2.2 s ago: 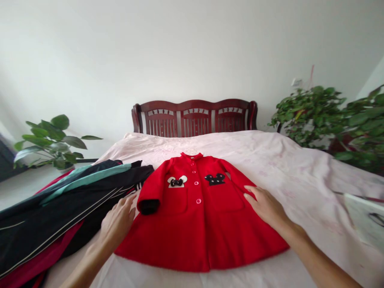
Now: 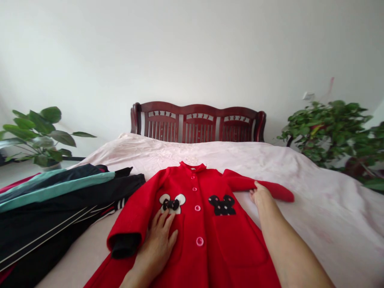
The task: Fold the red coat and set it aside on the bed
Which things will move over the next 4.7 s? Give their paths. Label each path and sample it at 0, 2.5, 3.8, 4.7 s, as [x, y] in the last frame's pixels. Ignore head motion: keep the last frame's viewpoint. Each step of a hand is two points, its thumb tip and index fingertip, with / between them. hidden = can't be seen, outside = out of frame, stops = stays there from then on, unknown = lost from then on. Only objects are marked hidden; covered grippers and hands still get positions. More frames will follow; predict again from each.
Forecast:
red coat: [199, 234] [191, 230] [197, 234] [199, 233]
right hand: [252, 177]/[251, 177] [211, 192]/[205, 184] [224, 182]/[226, 172] [226, 200]/[225, 194]

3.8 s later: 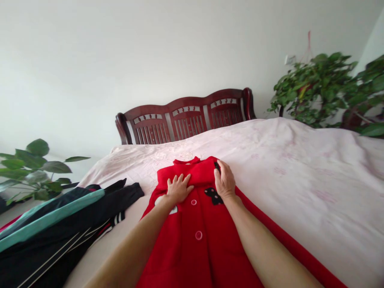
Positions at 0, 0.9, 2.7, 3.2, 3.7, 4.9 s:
red coat: [199, 228] [201, 224] [200, 238] [201, 242] [202, 242] [206, 278]
left hand: [189, 180]/[186, 170] [136, 261]/[138, 236] unknown
right hand: [215, 169]/[216, 159] [223, 187]/[222, 181] [209, 178]/[211, 171] [212, 176]/[204, 170] [214, 179]/[211, 174] outside/[322, 263]

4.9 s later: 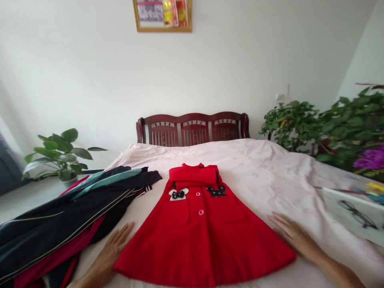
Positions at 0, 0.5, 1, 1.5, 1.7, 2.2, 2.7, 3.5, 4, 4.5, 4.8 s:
red coat: [202, 220] [202, 222] [199, 222] [199, 217] [199, 215] [201, 231] [195, 185] [194, 196] [192, 163] [197, 199] [196, 199]
left hand: [129, 252]/[139, 233] [170, 227]/[173, 211] [168, 238]/[177, 228] [162, 253]/[175, 236] [170, 232]/[179, 222] [162, 244]/[174, 231] [170, 179]/[170, 180] [174, 181]/[172, 184] [166, 175]/[163, 167] [153, 197]/[163, 195] [185, 196]/[188, 186]
right hand: [274, 230]/[265, 218] [242, 218]/[230, 206] [219, 233]/[212, 221] [237, 237]/[221, 229] [227, 225]/[215, 220] [247, 242]/[232, 228] [225, 177]/[222, 175] [215, 178]/[215, 181] [221, 165]/[222, 161] unknown

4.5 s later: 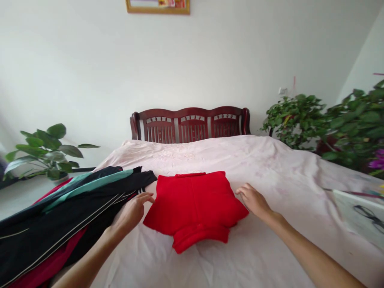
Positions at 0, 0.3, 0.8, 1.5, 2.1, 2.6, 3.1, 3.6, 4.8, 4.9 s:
left hand: [144, 206]/[157, 203] [183, 203]/[186, 191] [172, 223]/[178, 218] [184, 245]/[184, 244] [182, 224]/[182, 225] [188, 241]/[193, 226] [178, 234]/[186, 223] [177, 238]/[190, 225] [190, 253]/[192, 224] [188, 246]/[191, 224]

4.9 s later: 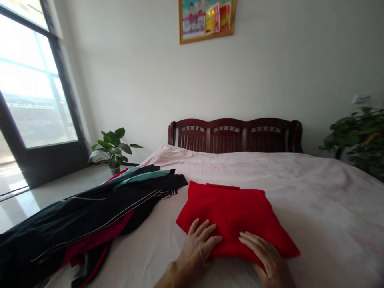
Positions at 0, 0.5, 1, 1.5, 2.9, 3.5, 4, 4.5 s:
red coat: [233, 219] [232, 220] [228, 216] [225, 214] [223, 214] [223, 213] [222, 212] [229, 199]
left hand: [218, 263]/[223, 239] [213, 245]/[219, 235] [203, 224]/[218, 219] [203, 235]/[220, 229] [204, 231]/[218, 227] [204, 232]/[218, 223] [201, 227]/[219, 224] [218, 202]/[221, 189]
right hand: [259, 259]/[240, 239] [251, 257]/[242, 237] [255, 244]/[246, 224] [264, 249]/[247, 225] [264, 252]/[249, 226] [263, 252]/[248, 225] [263, 252]/[248, 224] [252, 246]/[250, 241]

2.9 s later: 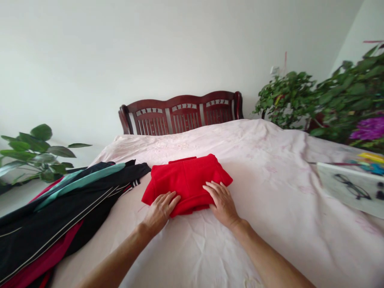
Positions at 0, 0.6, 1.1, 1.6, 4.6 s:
red coat: [187, 184] [187, 183] [186, 183] [189, 170] [273, 156]
left hand: [168, 205]/[180, 197] [169, 206]/[180, 194] [165, 203]/[181, 194] [176, 177]/[177, 164] [172, 219]/[179, 209]
right hand: [216, 201]/[203, 186] [215, 201]/[203, 185] [215, 201]/[203, 185] [205, 201]/[203, 198] [257, 162]/[257, 154]

